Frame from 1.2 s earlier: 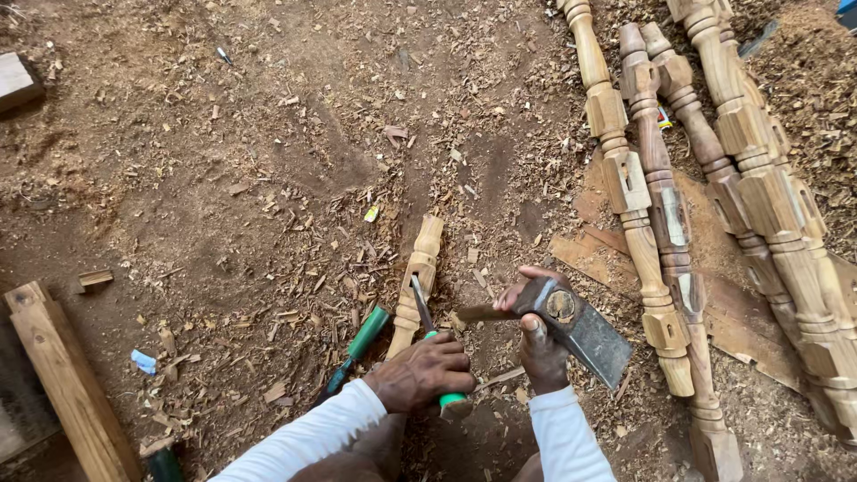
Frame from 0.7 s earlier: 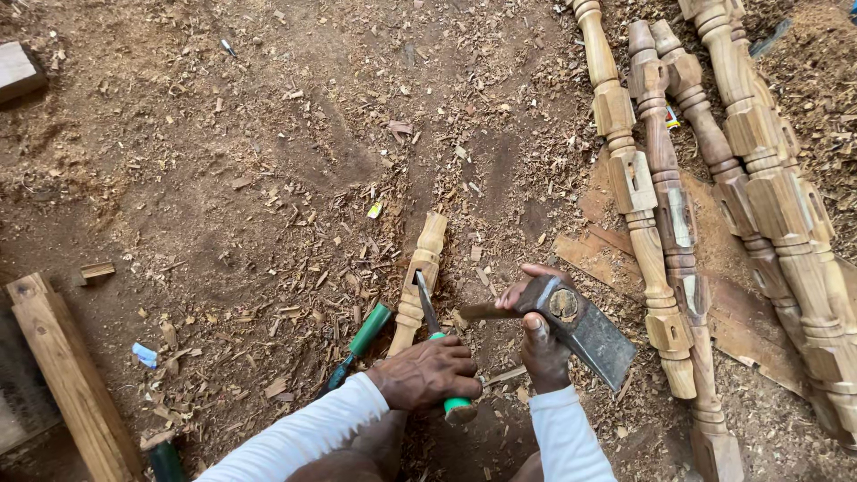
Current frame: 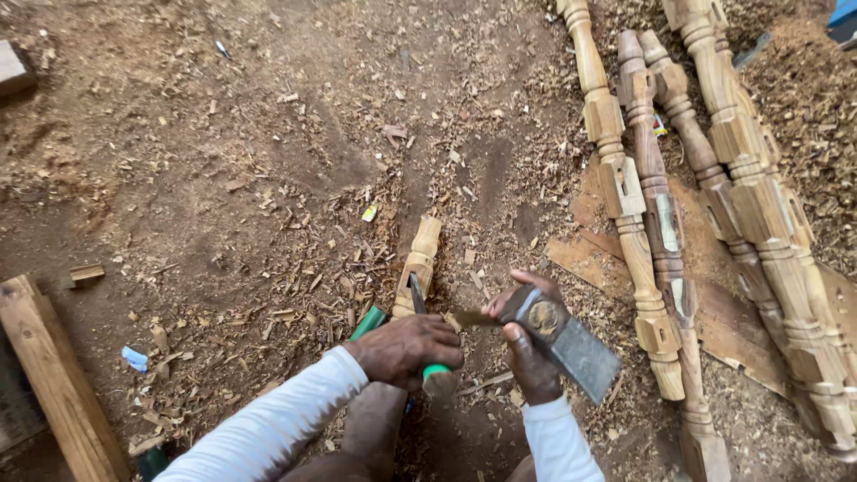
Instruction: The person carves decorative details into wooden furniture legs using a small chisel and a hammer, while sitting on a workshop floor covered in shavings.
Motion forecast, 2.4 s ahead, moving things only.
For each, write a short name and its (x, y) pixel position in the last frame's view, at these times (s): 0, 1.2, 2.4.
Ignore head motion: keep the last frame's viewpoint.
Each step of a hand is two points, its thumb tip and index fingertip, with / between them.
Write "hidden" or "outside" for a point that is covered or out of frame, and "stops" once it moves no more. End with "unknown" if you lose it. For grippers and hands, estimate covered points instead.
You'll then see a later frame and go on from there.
green-handled chisel: (427, 337) hidden (452, 172)
adze-style hammer with flat steel blade: (553, 332) (514, 322) (570, 299)
left hand: (434, 377)/(452, 367) (455, 285)/(466, 246) (474, 150)/(464, 160)
right hand: (511, 325)/(516, 280) (436, 305)/(467, 241) (523, 281)/(540, 235)

